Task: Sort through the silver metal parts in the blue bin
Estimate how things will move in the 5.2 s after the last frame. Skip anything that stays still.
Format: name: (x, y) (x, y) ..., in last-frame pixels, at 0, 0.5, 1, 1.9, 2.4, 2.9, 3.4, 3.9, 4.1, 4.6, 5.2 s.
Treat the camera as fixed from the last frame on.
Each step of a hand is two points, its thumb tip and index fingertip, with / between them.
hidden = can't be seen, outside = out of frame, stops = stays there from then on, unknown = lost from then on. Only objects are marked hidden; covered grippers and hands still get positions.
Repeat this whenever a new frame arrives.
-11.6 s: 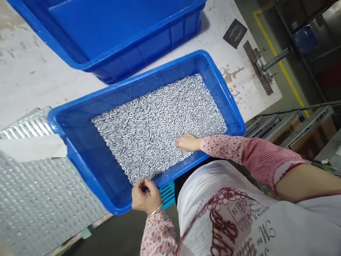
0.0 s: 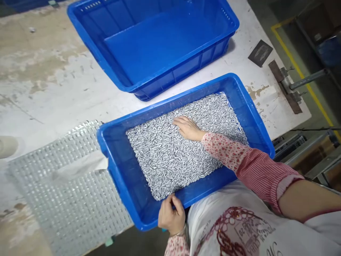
left hand: (173, 198)/(173, 194) (174, 198)/(175, 195) (149, 208)/(151, 203) (179, 184)/(182, 181) (172, 188)/(172, 184) (169, 189)/(168, 186) stops
right hand: (179, 129)/(172, 124) (179, 151)/(172, 146) (197, 188)/(196, 188) (219, 162)/(219, 163) (196, 185)/(194, 186) (188, 184)/(190, 182) (189, 181)/(190, 181) (200, 164)/(200, 165) (209, 167)/(204, 168) (231, 152)/(231, 154) (223, 160)/(223, 161)

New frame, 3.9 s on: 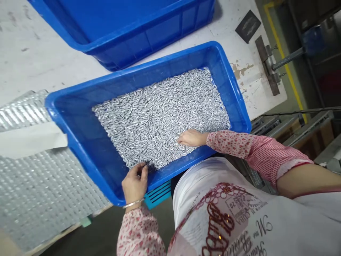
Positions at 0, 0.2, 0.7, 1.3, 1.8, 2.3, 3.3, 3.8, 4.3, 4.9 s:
small silver metal part: hidden hidden hidden hidden hidden hidden (201, 137) (193, 143) (188, 144) (188, 147)
left hand: (146, 167)/(145, 164) (146, 166)/(144, 164) (145, 166)/(144, 165) (147, 165)/(144, 166) (146, 166)/(143, 165) (145, 165)/(143, 165) (146, 164)/(143, 162) (192, 146)/(191, 144) (186, 145)/(185, 145) (187, 147)/(186, 148)
right hand: (181, 143)/(181, 145) (190, 146)/(185, 148) (212, 131)/(212, 133) (204, 139)/(204, 141) (205, 141)/(204, 143) (205, 140)/(204, 142) (203, 143)/(202, 143) (193, 145)/(192, 141) (194, 145)/(192, 142) (190, 150)/(193, 152)

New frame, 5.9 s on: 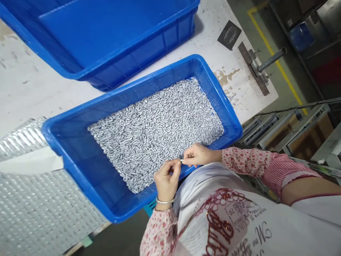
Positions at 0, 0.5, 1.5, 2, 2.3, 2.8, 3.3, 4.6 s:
small silver metal part: (182, 161) (182, 162) (189, 157) stops
left hand: (179, 164)/(179, 165) (180, 164)/(180, 165) (186, 159)/(188, 159) (190, 161)/(190, 161) (189, 160)/(189, 161) stops
right hand: (183, 163)/(189, 166) (185, 164)/(190, 167) (192, 160)/(196, 164) (196, 160)/(201, 163) (194, 160)/(199, 163) (193, 159)/(199, 162) stops

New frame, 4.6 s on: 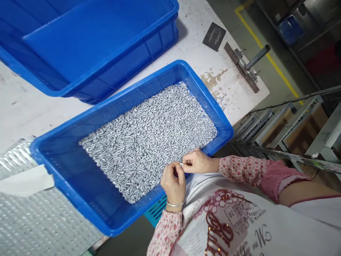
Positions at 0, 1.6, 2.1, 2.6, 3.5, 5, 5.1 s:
small silver metal part: (181, 164) hidden hidden (232, 185) (193, 182) stops
left hand: (178, 166)/(179, 166) (188, 210)/(190, 214) unknown
right hand: (183, 166)/(189, 168) (182, 217)/(190, 211) outside (232, 200)/(228, 196) (194, 187)/(200, 190) (191, 187)/(198, 190) (190, 187)/(197, 189)

